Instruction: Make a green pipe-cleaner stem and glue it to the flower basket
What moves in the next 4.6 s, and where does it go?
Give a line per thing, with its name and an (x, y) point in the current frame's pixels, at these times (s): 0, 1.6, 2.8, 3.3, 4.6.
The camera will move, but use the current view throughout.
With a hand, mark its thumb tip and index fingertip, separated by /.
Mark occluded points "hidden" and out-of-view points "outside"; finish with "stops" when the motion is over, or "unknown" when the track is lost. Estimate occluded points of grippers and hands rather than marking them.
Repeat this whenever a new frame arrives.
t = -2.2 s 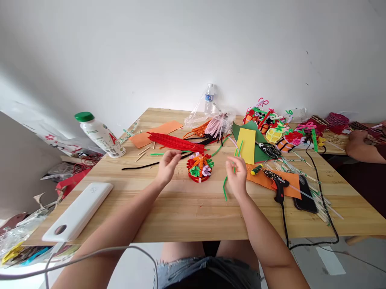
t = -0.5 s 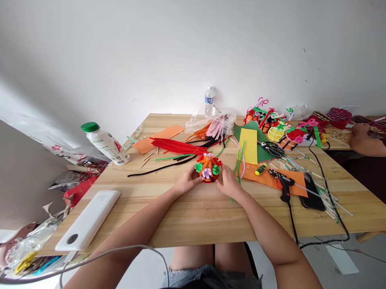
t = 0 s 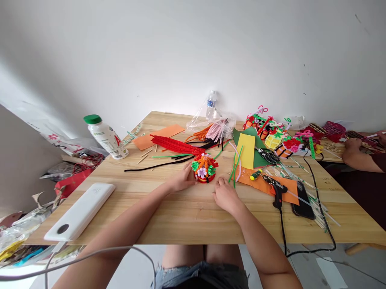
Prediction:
long green pipe cleaner: (234, 170) (234, 183) (256, 169) (211, 195) (205, 223)
right hand: (213, 193)/(214, 185) (233, 176)/(233, 179) (250, 163)/(251, 171) (217, 198)/(220, 206) (217, 187)/(215, 186)

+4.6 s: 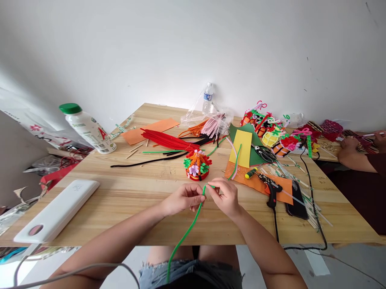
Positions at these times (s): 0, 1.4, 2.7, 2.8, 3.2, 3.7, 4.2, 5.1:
long green pipe cleaner: (186, 234) (225, 223) (241, 240) (242, 241) (244, 239) (202, 194) (204, 188) (208, 195)
left hand: (207, 198)/(201, 200) (201, 185)/(201, 191) (200, 183)/(199, 187) (200, 183)/(199, 186) (201, 184)/(198, 188) (205, 190)/(202, 193) (205, 191)/(206, 190) (204, 190)/(204, 190)
right hand: (209, 186)/(206, 185) (202, 191)/(204, 190) (203, 192)/(193, 188) (203, 193)/(193, 191) (203, 195)/(197, 196) (205, 191)/(203, 194) (209, 187)/(205, 189) (206, 191)/(199, 192)

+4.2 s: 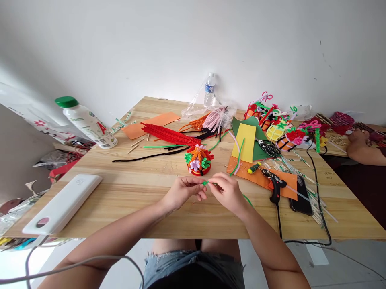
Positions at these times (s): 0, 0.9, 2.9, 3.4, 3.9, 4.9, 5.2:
long green pipe cleaner: (206, 183) (210, 190) (181, 223) (166, 217) (167, 225) (153, 230) (155, 228)
printed plastic chopstick wrapper: hidden hidden (305, 168) (263, 181) (192, 203) (180, 229) (184, 224)
wooden chopstick: hidden hidden (303, 167) (258, 177) (183, 192) (207, 198) (217, 202)
wooden chopstick: hidden hidden (302, 168) (252, 179) (177, 195) (195, 208) (211, 210)
left hand: (207, 187)/(207, 185) (206, 185)/(205, 185) (202, 181)/(203, 179) (191, 171)/(200, 171) (183, 174)/(192, 191) (210, 225)/(193, 228) (210, 223)/(196, 226)
right hand: (210, 183)/(206, 185) (207, 186)/(201, 187) (315, 163)/(318, 169) unknown

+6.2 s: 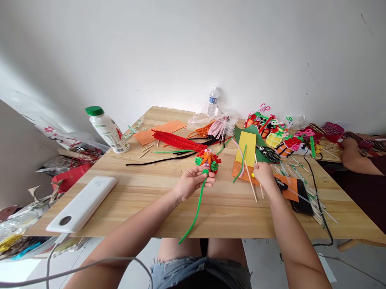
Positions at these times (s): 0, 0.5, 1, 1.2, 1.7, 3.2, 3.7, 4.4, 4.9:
long green pipe cleaner: (198, 209) (214, 206) (244, 202) (248, 185) (249, 177) (236, 159) (232, 158) (225, 158) (216, 192)
wooden chopstick: (259, 180) (211, 174) (217, 175) (216, 178) (211, 177) (212, 178) (212, 178) (240, 191) (248, 198)
left hand: (209, 174)/(208, 170) (209, 174)/(209, 175) (209, 176)/(206, 178) (208, 174)/(204, 177) (210, 177)/(209, 177) (212, 180)/(210, 180) (211, 180)/(209, 179) (210, 177)/(203, 181) (217, 190)/(210, 193)
right hand: (251, 163)/(250, 167) (211, 175)/(207, 173) (216, 174)/(209, 175) (212, 180)/(207, 178) (212, 178)/(208, 182) (214, 177)/(217, 189) (214, 177)/(218, 190) (213, 182)/(206, 176) (219, 190)/(214, 192)

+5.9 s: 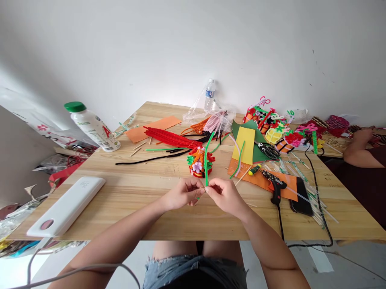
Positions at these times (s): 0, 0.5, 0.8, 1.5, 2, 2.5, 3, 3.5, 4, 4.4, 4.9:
long green pipe cleaner: (206, 157) (208, 153) (205, 154) (204, 214) (201, 211) (213, 227) (217, 167) (212, 170) (211, 166) (211, 165) (206, 161)
wooden chopstick: (204, 189) (204, 185) (241, 196) (243, 203) (241, 194) (202, 181) hidden hidden hidden hidden hidden
right hand: (206, 187)/(208, 193) (207, 187)/(201, 186) (207, 188)/(198, 183) (209, 191)/(197, 188) (209, 186)/(199, 185) (207, 184)/(202, 185) (204, 189)/(206, 194) (204, 189)/(210, 195) (204, 188)/(208, 192) (206, 187)/(209, 188) (209, 187)/(199, 183)

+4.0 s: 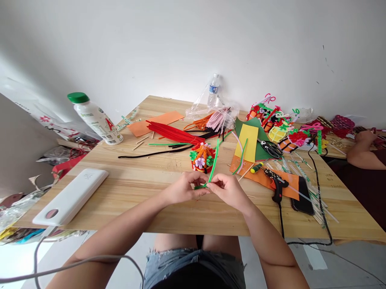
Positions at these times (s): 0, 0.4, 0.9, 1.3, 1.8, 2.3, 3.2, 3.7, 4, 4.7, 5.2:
long green pipe cleaner: (215, 162) (214, 161) (210, 157) (215, 166) (206, 187) (210, 189) (216, 218) (208, 171) (209, 157) (211, 160) (209, 189)
wooden chopstick: hidden hidden hidden (243, 185) (244, 185) (245, 183) (245, 182) (245, 183) (244, 190) stops
left hand: (209, 191)/(209, 185) (206, 186)/(205, 185) (208, 185)/(203, 184) (207, 184)/(204, 184) (208, 189)/(204, 190) (210, 188)/(207, 188) (208, 184)/(203, 183) (209, 187)/(202, 188) (207, 184)/(203, 187) stops
right hand: (207, 184)/(211, 188) (209, 183)/(212, 184) (212, 183)/(202, 179) (210, 181)/(205, 181) (211, 184)/(209, 188) (211, 182)/(210, 188) (212, 182)/(208, 185) (210, 182)/(209, 188) (208, 180)/(209, 181) (212, 182)/(204, 181) (213, 186)/(203, 181)

